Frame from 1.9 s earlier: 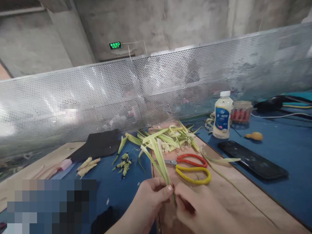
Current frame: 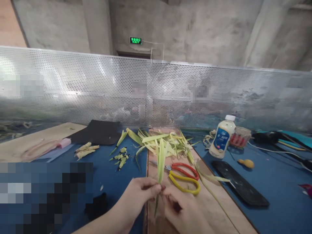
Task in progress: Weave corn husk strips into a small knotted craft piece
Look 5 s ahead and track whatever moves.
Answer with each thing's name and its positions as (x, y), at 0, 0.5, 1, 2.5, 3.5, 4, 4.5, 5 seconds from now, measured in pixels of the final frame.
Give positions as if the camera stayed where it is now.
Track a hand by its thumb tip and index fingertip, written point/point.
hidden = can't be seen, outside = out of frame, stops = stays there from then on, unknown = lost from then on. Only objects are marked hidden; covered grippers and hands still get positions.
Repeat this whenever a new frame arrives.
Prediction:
tied bundle of green corn husk strips: (160, 174) (160, 175) (168, 178) (160, 172) (169, 187) (164, 196) (161, 197) (164, 202)
left hand: (162, 187)/(164, 195) (163, 187)/(165, 194) (159, 180)/(163, 181) (161, 178)/(168, 181) unknown
right hand: (168, 199)/(164, 205) (167, 202)/(165, 209) (176, 179)/(168, 173) (175, 180)/(171, 168) (171, 188)/(166, 188) (164, 200)/(161, 205) (166, 192)/(163, 199) (164, 193)/(158, 190)

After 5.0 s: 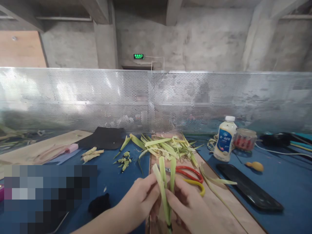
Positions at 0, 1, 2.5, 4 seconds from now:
tied bundle of green corn husk strips: (166, 198) (169, 201) (182, 183) (171, 179)
left hand: (165, 185)/(167, 195) (167, 191)/(168, 205) (173, 204)/(175, 201) (170, 188)/(167, 195)
right hand: (165, 188)/(159, 187) (170, 189)/(161, 186) (181, 183)/(179, 178) (175, 170)/(175, 160)

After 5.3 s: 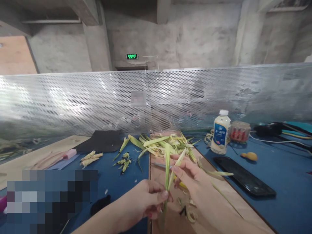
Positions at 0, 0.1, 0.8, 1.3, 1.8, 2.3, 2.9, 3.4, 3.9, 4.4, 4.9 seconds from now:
tied bundle of green corn husk strips: (168, 180) (168, 181) (169, 178) (171, 176) (169, 171) (169, 170) (169, 170) (172, 173) stops
left hand: (170, 194)/(169, 204) (170, 195)/(169, 204) (168, 188)/(171, 197) (168, 186)/(167, 198) (168, 182)/(167, 192) (167, 180)/(167, 189) (167, 180)/(166, 186) (166, 184)/(165, 190) (165, 182)/(164, 189) (166, 185)/(165, 191) (164, 181)/(164, 188)
right hand: (174, 166)/(176, 177) (173, 165)/(176, 177) (173, 163)/(175, 149) (172, 164)/(171, 172) (170, 165)/(169, 169) (169, 166)/(171, 170) (170, 164)/(170, 172) (182, 158)/(177, 174) unknown

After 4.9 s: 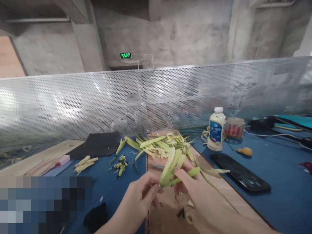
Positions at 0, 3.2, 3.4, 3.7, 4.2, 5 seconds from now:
tied bundle of green corn husk strips: (168, 175) (170, 196) (172, 195) (173, 197) (171, 187) (162, 186)
left hand: (161, 184)/(161, 191) (160, 193)/(166, 196) (161, 190)/(165, 193) (158, 187)/(162, 194) (159, 187)/(162, 191) (160, 181)/(159, 191)
right hand: (175, 167)/(170, 170) (173, 188)/(166, 194) (173, 187)/(166, 189) (168, 191)/(161, 188) (169, 178)/(168, 189) (164, 178)/(170, 195)

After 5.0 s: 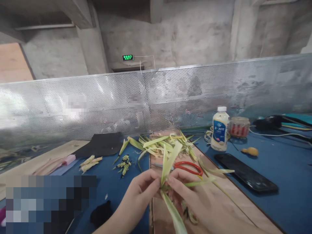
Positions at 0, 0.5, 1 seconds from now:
right hand: (168, 176)/(174, 193) (166, 181)/(164, 182) (168, 181)/(169, 191)

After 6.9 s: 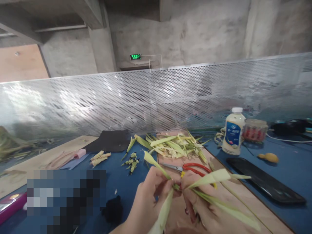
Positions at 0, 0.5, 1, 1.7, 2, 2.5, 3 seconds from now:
tied bundle of green corn husk strips: (177, 186) (175, 185) (177, 186) (172, 182) (171, 182) (173, 181) (177, 187)
left hand: (173, 182)/(172, 182) (175, 181)/(168, 184) (179, 184)/(173, 184) (174, 179)/(177, 181) (173, 178)/(177, 178) (169, 176)/(170, 174) (179, 192)/(175, 178)
right hand: (190, 192)/(179, 186) (181, 187)/(179, 194) (176, 183)/(177, 192) (182, 188)/(178, 198) (188, 190)/(176, 187) (187, 194)/(171, 171) (186, 192)/(173, 170)

